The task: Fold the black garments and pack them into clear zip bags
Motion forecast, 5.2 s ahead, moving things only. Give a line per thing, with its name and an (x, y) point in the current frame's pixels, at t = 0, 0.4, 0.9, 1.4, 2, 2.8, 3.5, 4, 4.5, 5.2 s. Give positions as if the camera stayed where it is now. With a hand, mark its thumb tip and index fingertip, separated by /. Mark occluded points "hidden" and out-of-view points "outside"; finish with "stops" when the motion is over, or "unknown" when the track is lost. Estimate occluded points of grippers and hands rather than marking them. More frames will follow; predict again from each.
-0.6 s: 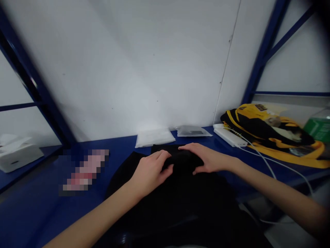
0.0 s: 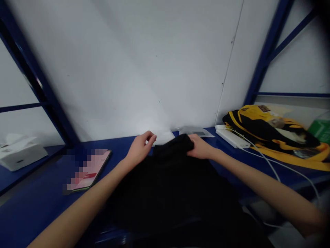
black garment: (173, 149) (186, 125) (195, 120) (162, 171) (163, 161) (159, 152) (159, 149) (160, 147) stops
clear zip bag: (161, 136) (159, 137) (162, 132) (164, 136) (167, 142) (166, 143) (166, 142) (162, 141) stops
left hand: (155, 137)/(156, 141) (150, 142)/(149, 143) (149, 135)/(155, 135) unknown
right hand: (183, 153)/(181, 149) (189, 132)/(189, 130) (195, 130)/(196, 127) (175, 163)/(174, 170) (181, 167)/(168, 159) (164, 161)/(157, 147) (167, 148)/(163, 143) (164, 154)/(161, 140) (173, 155)/(171, 141) (171, 149)/(173, 143)

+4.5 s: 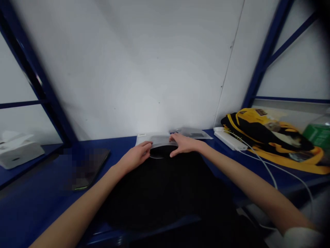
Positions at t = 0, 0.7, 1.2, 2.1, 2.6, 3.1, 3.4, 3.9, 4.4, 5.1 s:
black garment: (162, 149) (162, 148) (162, 148) (161, 148) (164, 145) (166, 144) (161, 141) (162, 140) (163, 143) (162, 143)
left hand: (150, 153)/(152, 155) (149, 154)/(151, 156) (148, 155)/(149, 157) (149, 153)/(153, 150) (147, 151)/(149, 152) (153, 153)/(152, 157) (148, 147)/(147, 151) (145, 144)/(144, 149) (145, 150)/(147, 149) (148, 153)/(155, 152)
right hand: (171, 156)/(170, 142) (169, 149)/(172, 144) (176, 148)/(175, 148) (171, 147)/(172, 145) (172, 145)/(172, 142) (158, 153)/(157, 152) (165, 146)/(164, 146) (171, 141)/(170, 142) (176, 149)/(169, 141) (173, 144)/(171, 145)

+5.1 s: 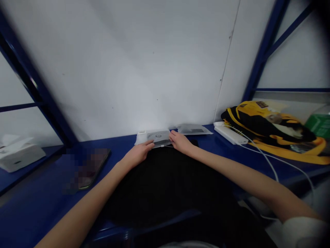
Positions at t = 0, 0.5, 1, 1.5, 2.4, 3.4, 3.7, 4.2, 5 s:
black garment: (162, 141) (160, 141) (160, 139) (160, 139) (189, 116) (196, 125) stops
clear zip bag: (161, 138) (160, 139) (159, 138) (159, 138) (187, 115) (195, 124) stops
left hand: (148, 151)/(155, 149) (150, 149)/(155, 148) (147, 147)/(154, 146) (144, 148)/(150, 146) (122, 147)/(111, 148) (147, 158)/(155, 147) (150, 150)/(155, 146) (152, 145)/(154, 142) (152, 158)/(152, 154)
right hand: (173, 141)/(171, 141) (169, 146)/(166, 144) (171, 142)/(167, 140) (172, 143)/(171, 136) (198, 122)/(195, 114) (190, 144)/(190, 143) (192, 143)/(190, 141) (194, 144)/(191, 141) (204, 150)/(200, 148)

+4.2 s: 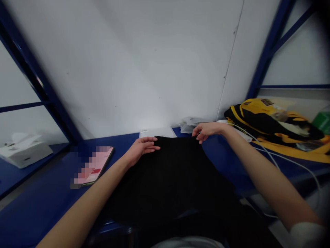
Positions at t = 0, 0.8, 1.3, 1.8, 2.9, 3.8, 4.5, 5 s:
left hand: (155, 142)/(157, 140) (156, 155)/(155, 152) (156, 161)/(156, 159) (155, 162)/(155, 161) (160, 161)/(158, 162) (161, 159)/(165, 152) (159, 159)/(158, 143) (133, 231)/(150, 203)
right hand: (197, 142)/(194, 139) (207, 148)/(202, 145) (205, 153)/(198, 148) (196, 142)/(199, 140) (204, 147)/(200, 146) (190, 153)/(195, 153) (194, 147)/(198, 147) (240, 213)/(217, 186)

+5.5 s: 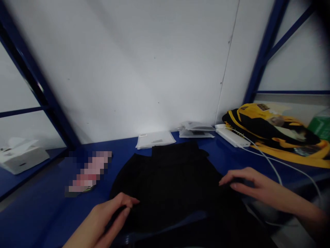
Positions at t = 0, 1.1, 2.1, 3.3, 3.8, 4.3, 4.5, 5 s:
black garment: (170, 183) (170, 183) (170, 183) (170, 187) (171, 183) (170, 182) (171, 181) (175, 168)
left hand: (127, 215)/(135, 207) (135, 168)/(135, 174) (124, 179)/(118, 183) (119, 179)/(115, 182) (126, 169)/(122, 172) (121, 176)/(115, 173) (131, 160)/(127, 154) (192, 181)/(194, 173)
right hand: (230, 185)/(223, 182) (201, 153)/(196, 149) (151, 177)/(155, 154) (157, 177)/(158, 173) (171, 155)/(168, 157) (180, 154)/(183, 159) (182, 152)/(186, 157) (185, 150)/(188, 156)

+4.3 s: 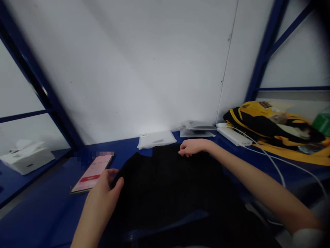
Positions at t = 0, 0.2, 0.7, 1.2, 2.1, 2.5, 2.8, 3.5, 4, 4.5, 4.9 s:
black garment: (170, 182) (172, 181) (176, 168) (179, 176) (195, 171) (191, 162) (188, 169) (178, 163) (172, 160) (170, 146) (180, 128)
left hand: (122, 176)/(117, 173) (132, 160)/(128, 154) (192, 180)/(194, 173) (160, 166)/(157, 160) (185, 156)/(188, 149) (197, 188)/(193, 171) (177, 186)/(180, 174) (171, 170)/(169, 170) (165, 167)/(164, 164) (158, 142)/(160, 144) (151, 143)/(150, 143)
right hand: (180, 154)/(184, 159) (182, 152)/(187, 157) (186, 149)/(189, 156) (189, 145)/(190, 149) (189, 145)/(189, 149) (187, 146)/(184, 147) (193, 158)/(181, 161) (184, 174)/(176, 162) (176, 169)/(167, 159) (176, 147)/(173, 145) (186, 129)/(184, 130)

